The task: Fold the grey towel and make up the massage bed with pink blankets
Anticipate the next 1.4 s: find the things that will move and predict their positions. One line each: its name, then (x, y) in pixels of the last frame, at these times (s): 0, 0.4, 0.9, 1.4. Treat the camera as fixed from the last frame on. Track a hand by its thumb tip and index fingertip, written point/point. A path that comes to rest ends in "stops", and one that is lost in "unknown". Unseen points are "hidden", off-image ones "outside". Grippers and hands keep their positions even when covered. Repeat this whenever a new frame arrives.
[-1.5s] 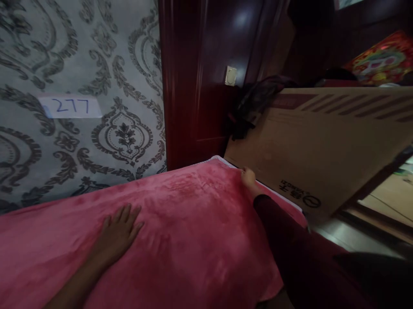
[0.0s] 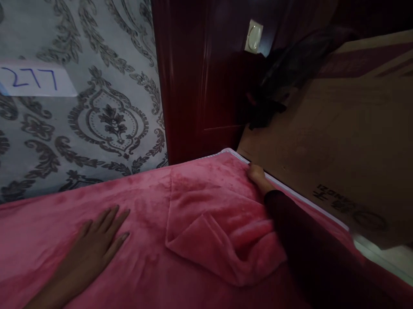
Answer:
pink fleece blanket: (161, 236) (163, 241) (158, 255) hidden
right hand: (249, 169)/(249, 166) (247, 166)/(246, 166) (221, 208)/(227, 214) unknown

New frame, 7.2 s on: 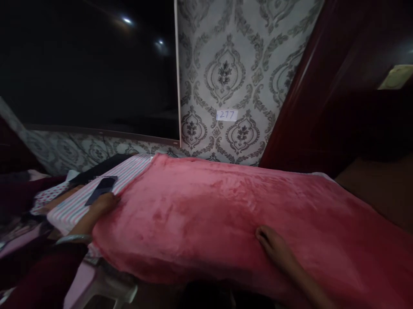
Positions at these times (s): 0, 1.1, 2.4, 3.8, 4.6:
pink fleece blanket: (248, 219) (233, 201) hidden (224, 199) (216, 199)
left hand: (119, 196)/(114, 202) (166, 162)/(165, 158) unknown
right hand: (258, 232)/(256, 236) (244, 186)/(243, 185) (243, 182)/(242, 179) (249, 164)/(247, 163) (229, 176)/(227, 170)

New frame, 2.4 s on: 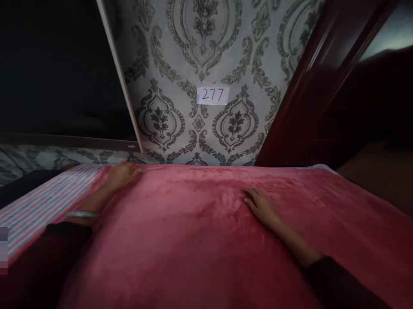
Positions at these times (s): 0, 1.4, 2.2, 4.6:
pink fleece blanket: hidden (219, 220) (208, 222) (263, 278)
right hand: (245, 196)/(240, 190) (246, 165)/(242, 163) (222, 187)/(218, 177) outside/(331, 286)

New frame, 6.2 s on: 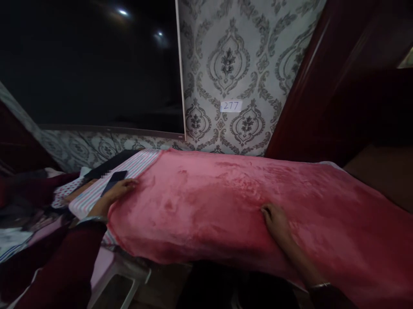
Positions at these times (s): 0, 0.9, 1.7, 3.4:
pink fleece blanket: (248, 210) (244, 210) (254, 210) (261, 214)
left hand: (141, 185)/(137, 185) (137, 196)/(139, 192) (129, 190)/(130, 190) unknown
right hand: (263, 209)/(260, 211) (258, 217)/(256, 220) (263, 208)/(260, 210) (275, 205)/(272, 207)

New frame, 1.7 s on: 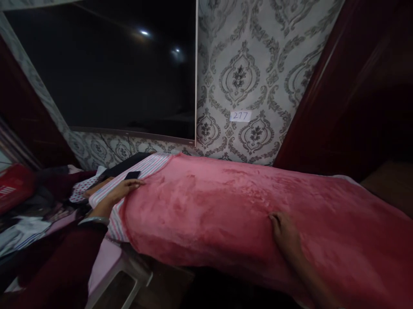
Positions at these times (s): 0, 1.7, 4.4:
pink fleece blanket: (261, 219) (272, 227) (254, 199)
right hand: (270, 216)/(267, 219) (283, 214)/(280, 215) (315, 137)/(311, 141)

